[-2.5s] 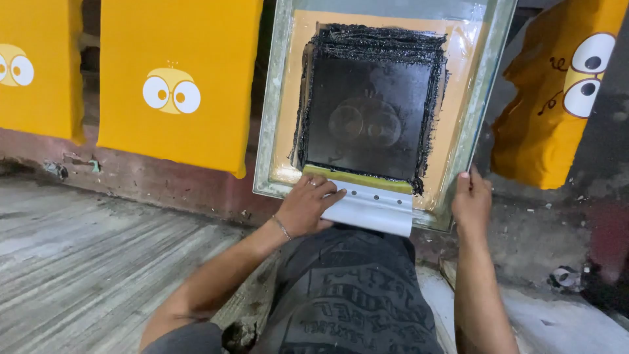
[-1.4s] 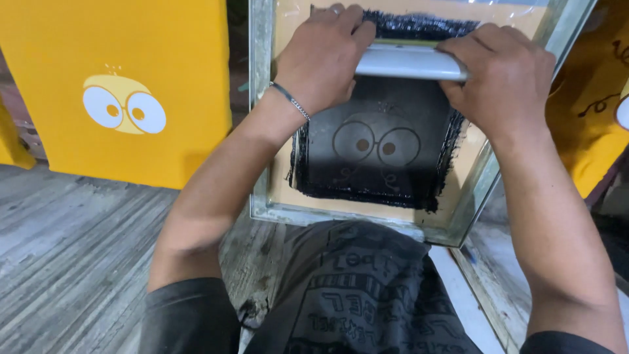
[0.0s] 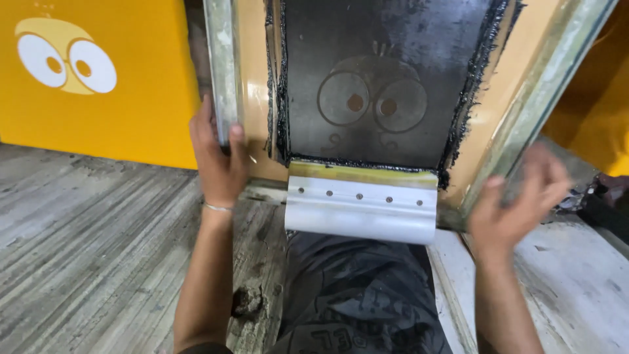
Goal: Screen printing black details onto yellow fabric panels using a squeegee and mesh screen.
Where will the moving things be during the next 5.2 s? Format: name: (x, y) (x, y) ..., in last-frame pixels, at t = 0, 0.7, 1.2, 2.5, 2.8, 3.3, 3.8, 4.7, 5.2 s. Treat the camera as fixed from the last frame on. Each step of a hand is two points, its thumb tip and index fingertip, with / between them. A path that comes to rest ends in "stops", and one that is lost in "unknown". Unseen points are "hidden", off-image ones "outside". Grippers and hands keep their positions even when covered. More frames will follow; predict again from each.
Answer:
metal-framed mesh printing screen: (378, 69) (376, 78) (375, 75) (376, 72) (378, 63) (381, 53) stops
aluminium squeegee with yellow blade: (361, 204) (361, 189) (361, 187) (357, 186) (356, 188) (361, 186) stops
left hand: (236, 129)/(207, 98) (227, 101)/(230, 114) (230, 92)/(234, 86) (230, 97)/(234, 108) (229, 95)/(231, 112) (228, 98)/(226, 119) (229, 99)/(226, 122) (228, 98)/(234, 110) (228, 97)/(237, 103)
right hand: (500, 176)/(531, 146) (540, 124)/(537, 159) (545, 124)/(540, 160) (547, 130)/(542, 130) (544, 129)/(526, 136) (540, 131)/(532, 162) (539, 135)/(529, 164) (541, 131)/(534, 161) (541, 127)/(534, 156)

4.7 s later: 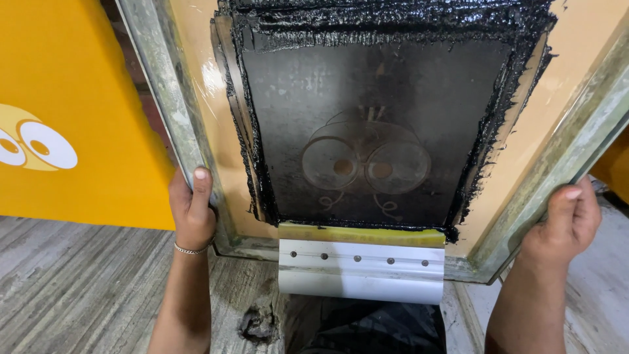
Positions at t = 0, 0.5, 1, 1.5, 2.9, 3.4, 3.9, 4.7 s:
left hand: (200, 170)/(212, 174) (200, 169)/(214, 166) (199, 169)/(213, 166) (201, 168)/(213, 175) (199, 169)/(202, 185) (201, 169)/(202, 188) (200, 170)/(205, 180) (195, 166)/(205, 158)
right hand: (571, 186)/(561, 215) (572, 185)/(562, 212) (573, 183)/(559, 209) (577, 182)/(560, 204) (572, 184)/(552, 192) (575, 184)/(570, 144) (579, 184)/(592, 150) (586, 181)/(585, 154)

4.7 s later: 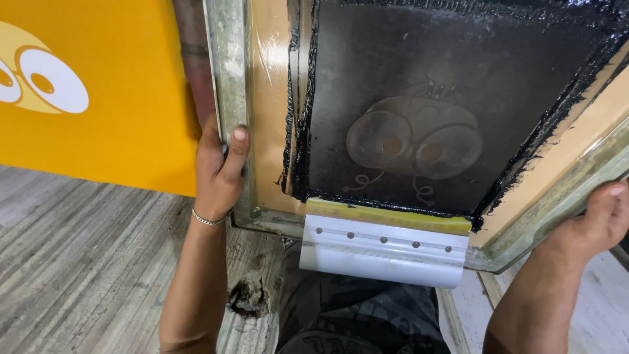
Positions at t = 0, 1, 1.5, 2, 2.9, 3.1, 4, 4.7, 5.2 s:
metal-framed mesh printing screen: (432, 88) (436, 65) (459, 45) (434, 84) (458, 22) (449, 28) (442, 90) (436, 101) (436, 99)
aluminium squeegee with yellow blade: (385, 244) (385, 246) (384, 240) (387, 267) (383, 246) (387, 251) (393, 251) (390, 246) (391, 243)
left hand: (239, 130)/(244, 123) (229, 120)/(237, 103) (230, 136)/(234, 101) (227, 141)/(233, 99) (253, 128)/(241, 116) (252, 124)/(240, 135) (249, 124)/(247, 125) (247, 120)/(251, 95) (248, 118)/(249, 97)
right hand: (618, 185)/(615, 160) (603, 166)/(582, 169) (603, 163)/(583, 194) unknown

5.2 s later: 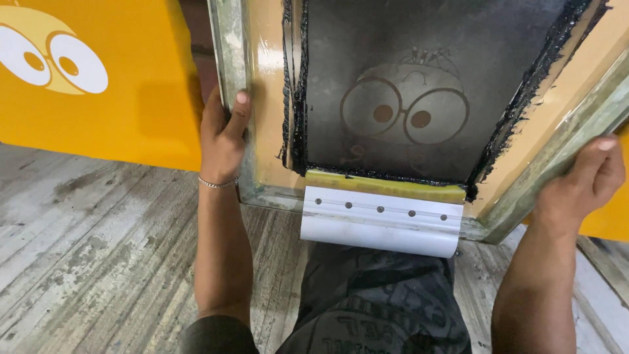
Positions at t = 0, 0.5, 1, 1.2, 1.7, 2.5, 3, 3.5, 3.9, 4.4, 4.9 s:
metal-framed mesh printing screen: (418, 74) outside outside (433, 27) (427, 49) (425, 43) outside outside outside outside (445, 3)
left hand: (244, 94)/(246, 79) (242, 99)/(252, 85) (240, 89)/(248, 92) (244, 97)/(252, 81) (244, 92)/(248, 86) (247, 88)/(242, 75) (238, 82)/(235, 79) (254, 110)/(241, 107) (259, 113)/(243, 106) (254, 88)/(246, 84) (247, 86)/(255, 73)
right hand: (606, 143)/(587, 173) (601, 141)/(576, 169) (590, 139)/(563, 146) (606, 137)/(582, 166) (612, 137)/(588, 163) (601, 134)/(589, 121) (596, 131)/(568, 119) (590, 140)/(573, 132) (599, 122)/(570, 121) (603, 124)/(569, 152) (614, 121)/(588, 151)

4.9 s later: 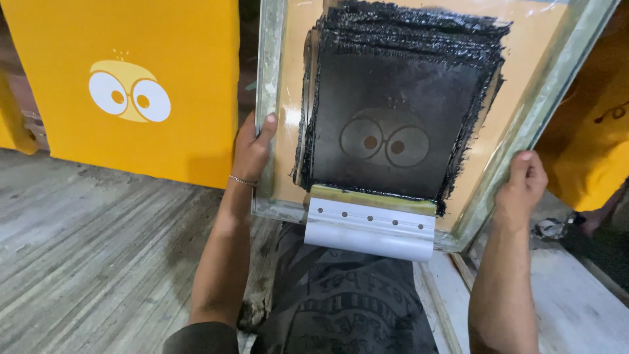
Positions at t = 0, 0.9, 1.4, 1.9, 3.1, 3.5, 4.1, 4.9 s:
metal-framed mesh printing screen: (403, 74) (404, 79) (395, 41) (391, 66) (396, 51) stops
aluminium squeegee with yellow blade: (371, 223) (371, 225) (371, 226) (369, 207) stops
right hand: (525, 153)/(515, 175) (532, 152)/(518, 163) (578, 135)/(581, 109) outside outside outside outside outside

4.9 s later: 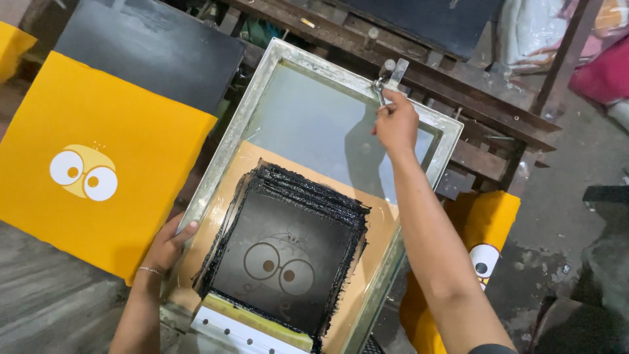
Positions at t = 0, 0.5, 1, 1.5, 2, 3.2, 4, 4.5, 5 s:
small steel wrench: (380, 96) (384, 88) (379, 70) (409, 79) (385, 82) (419, 92) (416, 101) (402, 115) (436, 111)
right hand: (387, 109)/(386, 94) (390, 93)/(384, 83) (395, 63)/(382, 62) (400, 89)/(410, 86) (381, 91)/(387, 81) (428, 93)/(432, 99) (423, 104)/(424, 104) (397, 118)/(384, 117) (413, 114)/(398, 115)

